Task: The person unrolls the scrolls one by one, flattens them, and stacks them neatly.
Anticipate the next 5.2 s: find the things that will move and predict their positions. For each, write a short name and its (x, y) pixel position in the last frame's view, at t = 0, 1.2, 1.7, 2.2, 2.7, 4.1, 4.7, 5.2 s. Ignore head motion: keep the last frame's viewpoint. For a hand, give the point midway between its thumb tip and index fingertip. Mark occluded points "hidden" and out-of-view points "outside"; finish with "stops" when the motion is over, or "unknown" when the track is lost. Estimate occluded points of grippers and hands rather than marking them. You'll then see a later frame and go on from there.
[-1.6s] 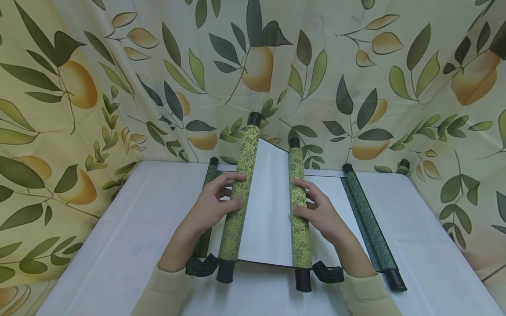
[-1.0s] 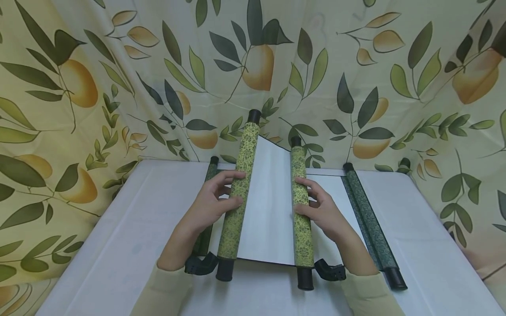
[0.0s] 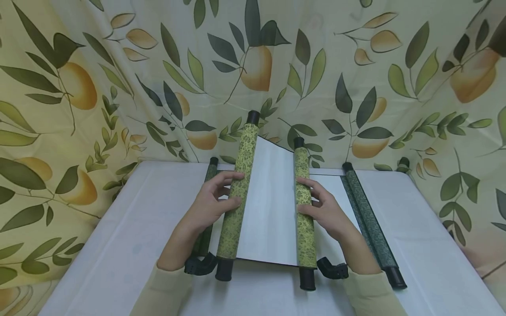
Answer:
left hand: (251, 188) (245, 195) (243, 194) (242, 194) (241, 193) (238, 191) stops
right hand: (305, 193) (304, 202) (305, 202) (307, 201) (307, 201) (311, 200) (314, 199) (315, 198)

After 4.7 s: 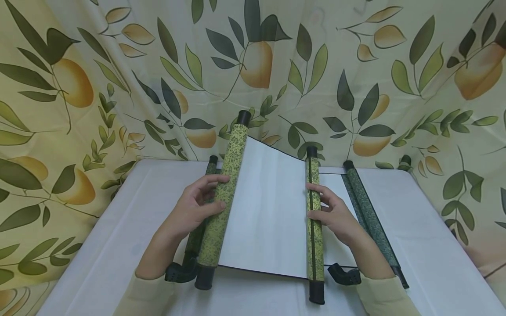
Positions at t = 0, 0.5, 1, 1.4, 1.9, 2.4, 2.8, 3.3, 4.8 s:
left hand: (236, 191) (235, 191) (235, 190) (234, 190) (233, 189) (231, 188) (231, 196) (231, 200) (223, 201)
right hand: (315, 199) (316, 198) (319, 197) (322, 196) (324, 195) (328, 193) (334, 194) (335, 193) (341, 194)

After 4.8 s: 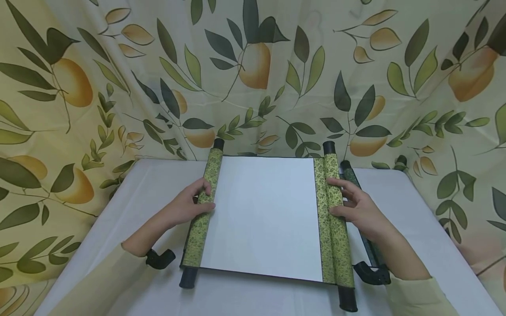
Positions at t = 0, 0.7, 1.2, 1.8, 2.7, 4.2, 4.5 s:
left hand: (221, 200) (217, 199) (212, 196) (209, 197) (205, 196) (198, 195) (197, 195)
right hand: (337, 193) (337, 193) (338, 193) (341, 195) (343, 195) (349, 195) (349, 196)

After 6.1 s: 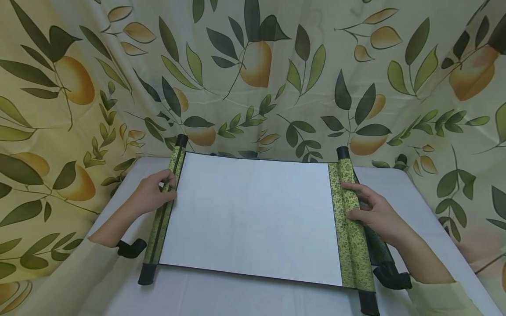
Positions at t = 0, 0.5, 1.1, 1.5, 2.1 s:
light green patterned scroll with black ends: (255, 216) (253, 217) (250, 217) (247, 215) (242, 211)
right hand: (352, 197) (351, 197) (347, 196) (340, 194) (326, 192)

